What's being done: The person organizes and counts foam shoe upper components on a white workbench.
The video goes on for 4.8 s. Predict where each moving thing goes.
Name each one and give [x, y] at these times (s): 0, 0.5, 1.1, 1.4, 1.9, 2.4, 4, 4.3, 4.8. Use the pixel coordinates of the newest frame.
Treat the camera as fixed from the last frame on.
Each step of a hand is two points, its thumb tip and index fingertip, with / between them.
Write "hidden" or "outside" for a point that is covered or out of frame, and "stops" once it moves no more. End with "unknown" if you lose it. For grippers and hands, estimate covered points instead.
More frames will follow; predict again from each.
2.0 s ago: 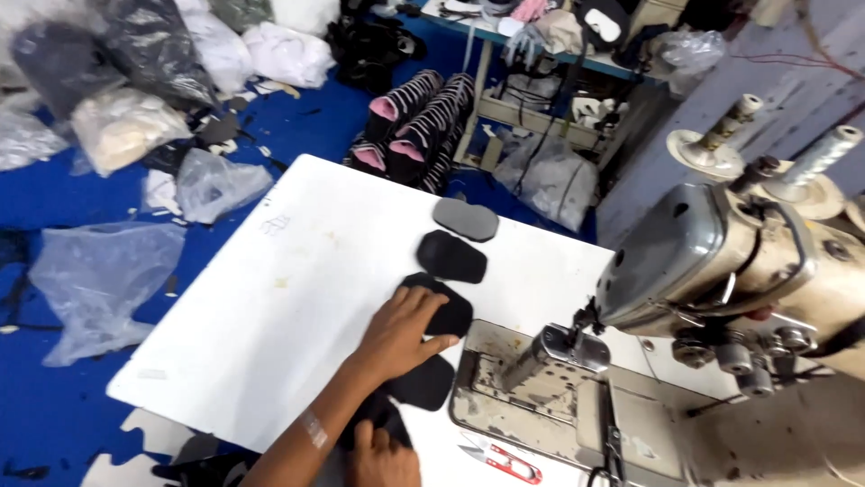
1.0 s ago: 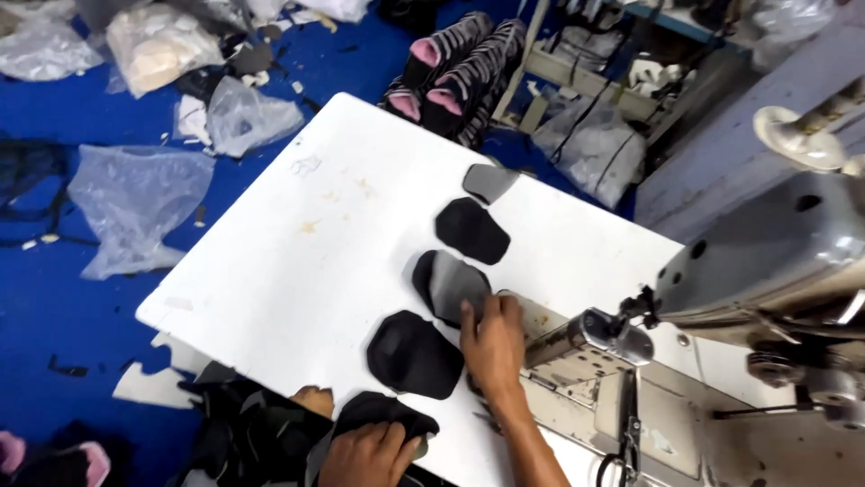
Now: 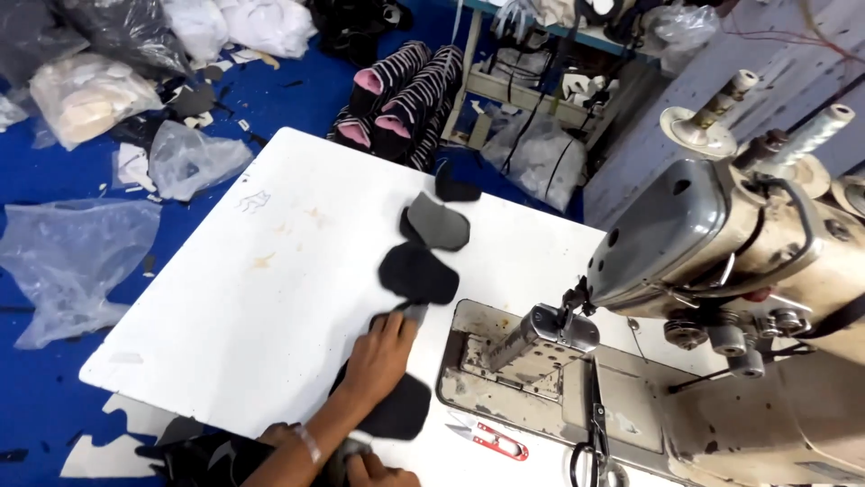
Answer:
chain of black and grey foam shoe pieces: [416, 277] [421, 299] [445, 276] [408, 313] [401, 296] [445, 296] [389, 284] [355, 296] [360, 307]
left hand: [408, 340]/[405, 330] [371, 444]/[371, 437] [458, 326]/[456, 297] [394, 406]/[396, 382] [356, 466]/[351, 456] [472, 296]/[464, 259] outside/[309, 464] outside/[292, 458] outside/[278, 453]
right hand: [366, 465]/[367, 460] [380, 338]/[423, 309] [363, 451]/[366, 434] [411, 414]/[414, 396] [356, 356]/[385, 334] [388, 400]/[395, 392] [397, 260]/[408, 271] [346, 306]/[358, 271] [366, 338]/[371, 303]

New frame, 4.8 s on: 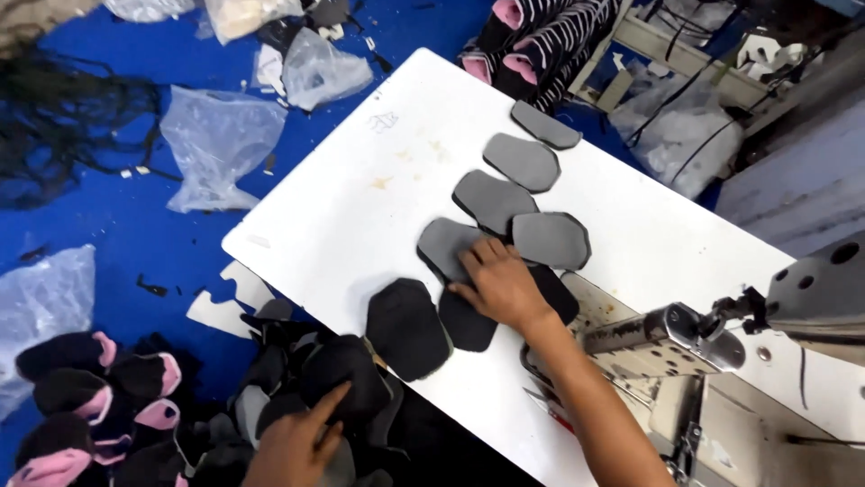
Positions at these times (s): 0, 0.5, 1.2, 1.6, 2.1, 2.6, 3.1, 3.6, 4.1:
chain of black and grey foam shoe pieces: [453, 257] [476, 274] [498, 262] [507, 269] [511, 258] [528, 250] [519, 237] [504, 271] [503, 256]
left hand: [343, 431]/[350, 378] [313, 439]/[321, 387] unknown
right hand: [454, 291]/[466, 256] [628, 184]/[638, 167] [464, 296]/[464, 269] [482, 304]/[485, 284] [468, 278]/[519, 243] [420, 355]/[440, 349] [491, 290]/[524, 262] [453, 338]/[459, 317] unknown

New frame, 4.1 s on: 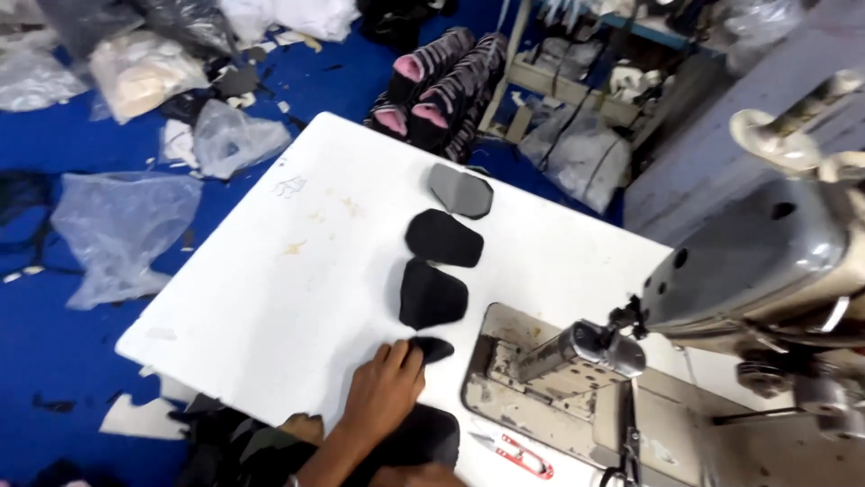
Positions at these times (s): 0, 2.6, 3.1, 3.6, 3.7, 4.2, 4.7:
chain of black and grey foam shoe pieces: [432, 298] [434, 268] [434, 278] [434, 310] [436, 322] [437, 290] [462, 292]
left hand: [417, 365]/[413, 348] [445, 329]/[444, 302] [409, 419]/[412, 398] [372, 481]/[374, 451] [405, 444]/[405, 408] [422, 378]/[429, 349] [386, 465]/[391, 433]

